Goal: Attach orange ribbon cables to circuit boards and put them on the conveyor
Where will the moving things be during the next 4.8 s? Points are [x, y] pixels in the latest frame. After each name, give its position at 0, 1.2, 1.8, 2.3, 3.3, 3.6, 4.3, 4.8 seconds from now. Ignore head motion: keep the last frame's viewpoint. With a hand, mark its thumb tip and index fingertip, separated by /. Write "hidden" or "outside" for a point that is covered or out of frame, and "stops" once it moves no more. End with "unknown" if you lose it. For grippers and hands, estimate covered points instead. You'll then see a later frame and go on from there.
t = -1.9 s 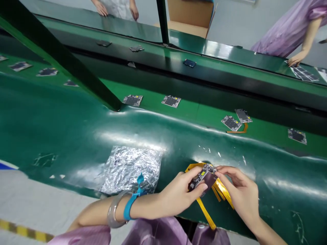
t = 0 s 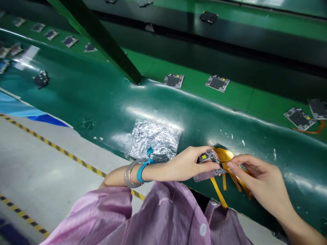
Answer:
dark circuit board: [208, 165] [215, 165] outside stops
dark circuit board: [218, 83] [218, 83] [218, 83] [251, 105] [221, 163] [216, 161] [205, 157] [204, 158]
orange ribbon cable: [232, 174] [236, 167] [290, 142] outside outside outside hidden hidden
left hand: [222, 167]/[216, 166] [227, 158]/[219, 164] [217, 144]/[214, 137] [212, 125]/[210, 126] [221, 155]/[219, 154] unknown
right hand: [229, 165]/[229, 167] [226, 162]/[220, 160] [276, 94]/[291, 84] [249, 107]/[254, 92] [235, 161]/[235, 162] [219, 173]/[218, 173] [220, 165]/[217, 167] [217, 165]/[217, 170]

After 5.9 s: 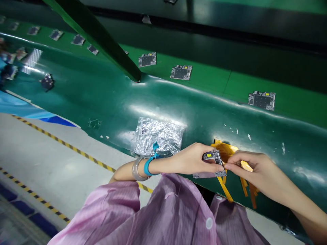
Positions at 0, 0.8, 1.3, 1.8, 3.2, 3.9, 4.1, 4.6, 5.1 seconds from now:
dark circuit board: [211, 164] [228, 115] outside stops
dark circuit board: [262, 100] [262, 100] [285, 105] hidden [185, 153] [210, 163] [211, 165] [213, 168] [212, 169]
orange ribbon cable: [248, 180] [279, 132] [304, 92] stops
orange ribbon cable: hidden hidden hidden hidden [225, 172] [235, 181] [241, 193] [250, 198] [251, 197]
left hand: [226, 170]/[215, 168] [206, 127]/[203, 122] [211, 139]/[210, 131] [216, 144]/[217, 135] [190, 132]/[192, 148] [220, 170]/[214, 168] [221, 172]/[215, 169] [222, 177]/[216, 172] [222, 176]/[218, 173]
right hand: [226, 165]/[229, 173] [233, 119]/[231, 121] [282, 108]/[306, 95] unknown

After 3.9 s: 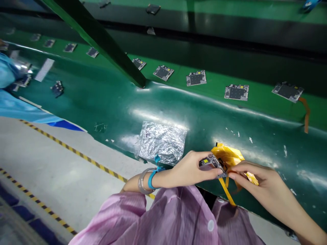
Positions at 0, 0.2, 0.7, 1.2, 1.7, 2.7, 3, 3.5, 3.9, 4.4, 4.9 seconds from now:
dark circuit board: [213, 165] [214, 167] [216, 170] [215, 171] [216, 170] [326, 65] stops
dark circuit board: [196, 78] [196, 78] [196, 78] [196, 78] [196, 78] [196, 78] [245, 93] [233, 157] [228, 156] [210, 153] [215, 157]
orange ribbon cable: [238, 182] [243, 193] [252, 198] [253, 197] [256, 185] outside stops
orange ribbon cable: hidden hidden hidden hidden hidden hidden hidden hidden hidden [229, 173] [243, 178]
left hand: [223, 172]/[217, 171] [223, 175]/[218, 172] [225, 180]/[218, 175] [225, 178]/[221, 176] [229, 169]/[214, 172] [218, 143]/[217, 133] [217, 138]/[215, 131] [235, 158]/[228, 161] [230, 159]/[227, 161] [216, 143]/[204, 154] [221, 154]/[214, 158]
right hand: [230, 175]/[230, 179] [231, 175]/[231, 182] [230, 175]/[235, 189] [229, 174]/[233, 186] [231, 166]/[228, 175] [236, 94]/[249, 71] [243, 95]/[245, 73] [244, 151]/[245, 147] [240, 153]/[238, 155] [226, 160]/[227, 160] [228, 159]/[228, 161]

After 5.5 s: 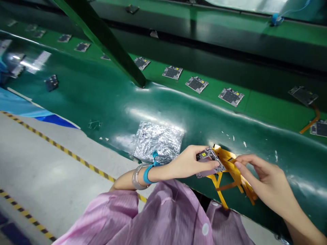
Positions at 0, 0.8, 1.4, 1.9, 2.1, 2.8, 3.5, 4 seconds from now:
dark circuit board: [209, 162] [212, 169] [209, 169] [207, 169] [213, 170] outside stops
dark circuit board: [197, 84] [197, 84] [197, 84] [197, 84] [197, 84] [240, 97] [216, 127] [211, 159]
orange ribbon cable: [234, 182] [244, 204] [234, 172] [237, 175] [245, 174] outside stops
left hand: [220, 164]/[213, 165] [222, 176]/[208, 176] [222, 172]/[213, 173] [224, 163]/[211, 167] [228, 153]/[217, 161] [234, 104]/[246, 83] [219, 129]/[209, 124] [214, 159]/[198, 156]
right hand: [235, 165]/[234, 166] [231, 177]/[236, 185] [223, 170]/[226, 180] [227, 159]/[220, 171] [226, 170]/[224, 174] [292, 137]/[290, 129] [227, 155]/[225, 154] [230, 160]/[231, 159]

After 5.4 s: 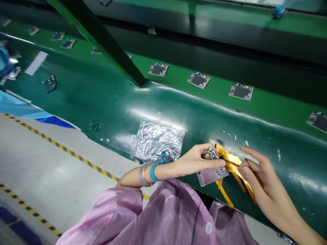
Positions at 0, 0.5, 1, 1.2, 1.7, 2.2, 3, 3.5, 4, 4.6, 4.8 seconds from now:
dark circuit board: [212, 167] [212, 170] [211, 171] [211, 172] [210, 172] [237, 160] [290, 87] stops
dark circuit board: [199, 80] [199, 80] [199, 80] [199, 80] [199, 80] [199, 80] [231, 82] [231, 152] [225, 155] [212, 161] [214, 167]
orange ribbon cable: [236, 167] [228, 172] [225, 171] [225, 172] [225, 180] [271, 175] [310, 115] stops
left hand: [228, 164]/[219, 159] [222, 176]/[222, 169] [223, 176]/[222, 171] [224, 179]/[221, 173] [225, 175]/[211, 171] [249, 130]/[242, 128] [224, 90]/[223, 79] [227, 151]/[219, 146] [223, 146]/[218, 143] [218, 153]/[209, 148] [222, 168]/[214, 161]
right hand: [242, 171]/[239, 151] [227, 178]/[236, 192] [226, 176]/[234, 189] [226, 178]/[233, 191] [225, 176]/[226, 189] [240, 165]/[240, 169] [284, 85]/[281, 86] [239, 141]/[238, 143] [242, 155]/[240, 154] [229, 159]/[229, 162] [234, 167]/[232, 172]

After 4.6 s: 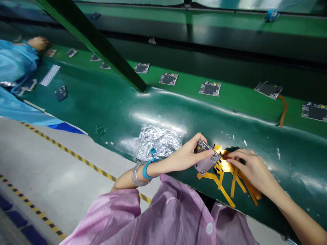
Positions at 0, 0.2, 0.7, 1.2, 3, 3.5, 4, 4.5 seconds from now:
dark circuit board: [206, 158] [208, 164] [214, 170] [215, 170] [297, 94] stops
dark circuit board: [210, 89] [210, 89] [210, 89] [210, 89] [230, 102] [212, 153] [208, 147] [204, 153]
orange ribbon cable: [235, 177] [237, 178] [232, 175] [231, 175] hidden [313, 118] stops
left hand: [215, 152]/[206, 148] [218, 166]/[212, 160] [221, 177]/[218, 167] [221, 176]/[217, 167] [226, 103]/[216, 101] [215, 153]/[201, 151] [213, 144]/[203, 138] [214, 145]/[205, 148]
right hand: [228, 159]/[228, 161] [231, 165]/[230, 171] [225, 174]/[225, 183] [227, 175]/[227, 184] unknown

